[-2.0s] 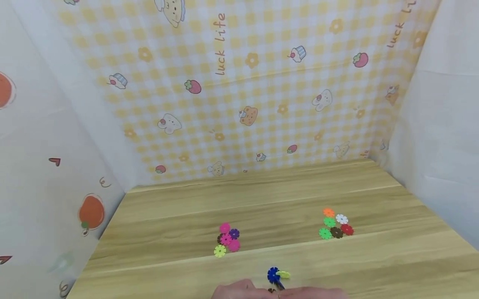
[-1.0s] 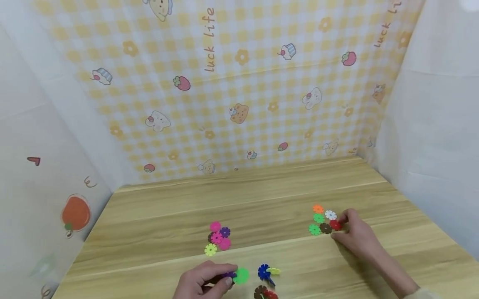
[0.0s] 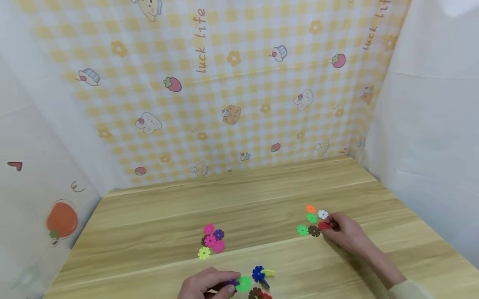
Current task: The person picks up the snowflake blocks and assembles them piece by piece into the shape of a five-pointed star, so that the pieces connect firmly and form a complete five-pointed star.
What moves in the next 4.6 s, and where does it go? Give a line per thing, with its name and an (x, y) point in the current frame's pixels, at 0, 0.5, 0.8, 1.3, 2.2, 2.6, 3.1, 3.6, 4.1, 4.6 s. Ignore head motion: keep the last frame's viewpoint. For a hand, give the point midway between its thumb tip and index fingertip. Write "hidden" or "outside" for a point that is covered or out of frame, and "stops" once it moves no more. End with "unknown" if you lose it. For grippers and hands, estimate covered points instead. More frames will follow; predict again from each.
red snowflake block: (324, 226) (324, 227) (323, 227) (287, 259) (258, 285) (254, 288) (256, 290) (242, 283) (245, 278) (243, 278)
left hand: (236, 284) (235, 284) (233, 284) (233, 282) (242, 292) (244, 293) (249, 298) (235, 287) stops
right hand: (322, 230) (323, 232) (322, 230) (282, 262) (252, 286) (247, 288) (249, 291) (306, 241) (316, 234) (310, 233)

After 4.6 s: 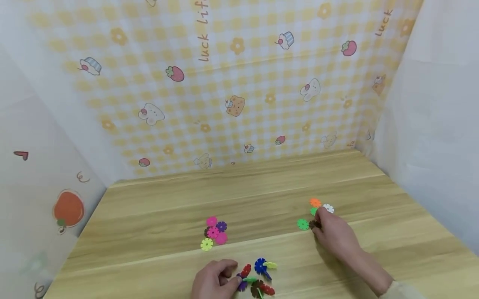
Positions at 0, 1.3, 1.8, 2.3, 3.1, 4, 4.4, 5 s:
brown snowflake block: (314, 224) (313, 225) (313, 226) (299, 232) (249, 268) (241, 270) stops
yellow snowflake block: (207, 244) (207, 255) (208, 256) (212, 257) (234, 268) stops
left hand: (238, 276) (206, 258) (209, 259) (213, 260) (236, 269) (234, 269) (231, 265) (232, 264)
right hand: (314, 228) (312, 228) (312, 230) (303, 232) (249, 266) (242, 265) (266, 257) (332, 213)

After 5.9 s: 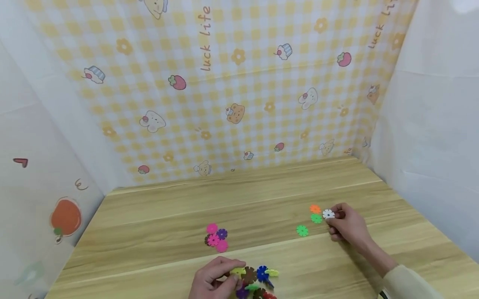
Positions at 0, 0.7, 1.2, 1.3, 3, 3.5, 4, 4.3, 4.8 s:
brown snowflake block: (249, 275) (247, 272) (249, 281) (248, 281) (235, 278) (245, 293) outside outside hidden
yellow snowflake block: (238, 271) (236, 269) (243, 275) (243, 276) (228, 269) outside outside stops
white snowflake block: (328, 214) (287, 252) (254, 273) (254, 273) (238, 268) outside outside stops
left hand: (238, 272) (236, 269) (243, 275) (242, 276) (226, 269) outside outside outside (219, 259)
right hand: (328, 218) (289, 250) (256, 272) (255, 274) (293, 239) (334, 227) (325, 220) (322, 215) (312, 219)

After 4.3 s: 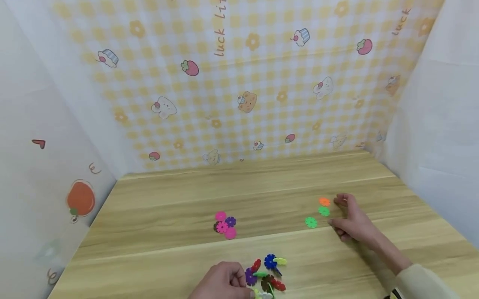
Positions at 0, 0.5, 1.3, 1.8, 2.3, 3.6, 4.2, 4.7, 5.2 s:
green snowflake block: (324, 211) (324, 212) (333, 215) (334, 216) (334, 215) (294, 241) (277, 251) (282, 260) (283, 266)
pink snowflake block: (222, 227) (222, 227) (222, 227) (227, 232) (231, 232) (239, 230) (260, 246) (265, 253) (267, 258)
left hand: (245, 293) (228, 247) (227, 243) (228, 230) (227, 225) (243, 230) (267, 245) (268, 258) (271, 261)
right hand: (332, 209) (321, 212) (331, 209) (331, 210) (331, 210) (293, 239) (272, 246) (277, 256) (274, 253)

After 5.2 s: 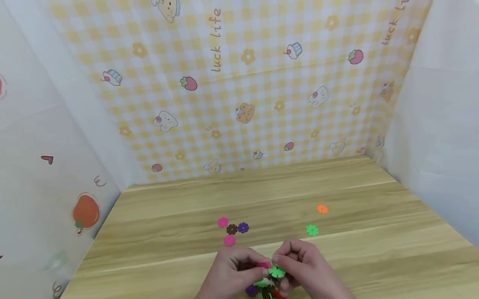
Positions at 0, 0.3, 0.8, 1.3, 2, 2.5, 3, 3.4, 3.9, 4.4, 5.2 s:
green snowflake block: (276, 272) (268, 247) (263, 242) (260, 238) (261, 238) (260, 240) (262, 255) (265, 262) (264, 268) (263, 269) (260, 264)
pink snowflake block: (263, 265) (254, 245) (251, 243) (247, 239) (248, 240) (247, 241) (251, 250) (256, 253) (258, 255) (256, 255) (248, 250)
orange snowflake block: (322, 208) (322, 208) (322, 208) (319, 212) (319, 212) (321, 214) (272, 251) (272, 257) (266, 262) (266, 262) (260, 255)
left hand: (268, 268) (258, 250) (253, 245) (250, 242) (251, 243) (250, 244) (254, 248) (257, 252) (259, 255) (258, 255) (249, 252)
right hand: (272, 260) (307, 226) (329, 205) (322, 206) (315, 215) (316, 216) (268, 253) (268, 261) (265, 268) (263, 268) (315, 226)

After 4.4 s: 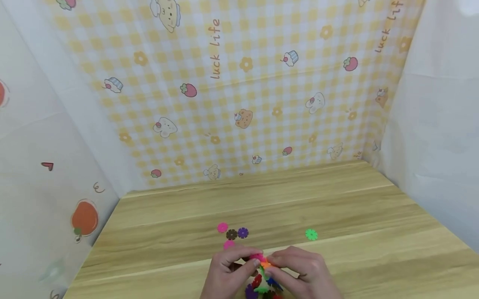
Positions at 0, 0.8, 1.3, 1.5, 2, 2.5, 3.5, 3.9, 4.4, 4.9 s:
green snowflake block: (263, 272) (260, 267) (260, 266) (262, 268) (262, 268) (253, 261) (258, 264) (261, 270) hidden hidden
pink snowflake block: (256, 258) (249, 253) (251, 253) (253, 256) (252, 256) (243, 250) (247, 251) (248, 258) stops
orange snowflake block: (266, 264) (262, 256) (264, 256) (266, 259) (265, 259) (256, 251) (260, 254) (262, 259) (263, 263) (264, 263)
green snowflake block: (311, 234) (311, 234) (311, 233) (311, 234) (315, 234) (273, 250) (272, 251) (272, 253) (273, 259) (273, 259)
left hand: (258, 258) (249, 255) (253, 256) (255, 257) (254, 258) (245, 251) (252, 254) (258, 259) (258, 262) (260, 263)
right hand: (263, 271) (313, 229) (310, 227) (308, 233) (312, 243) (272, 255) (270, 258) (271, 261) (272, 268) (269, 264)

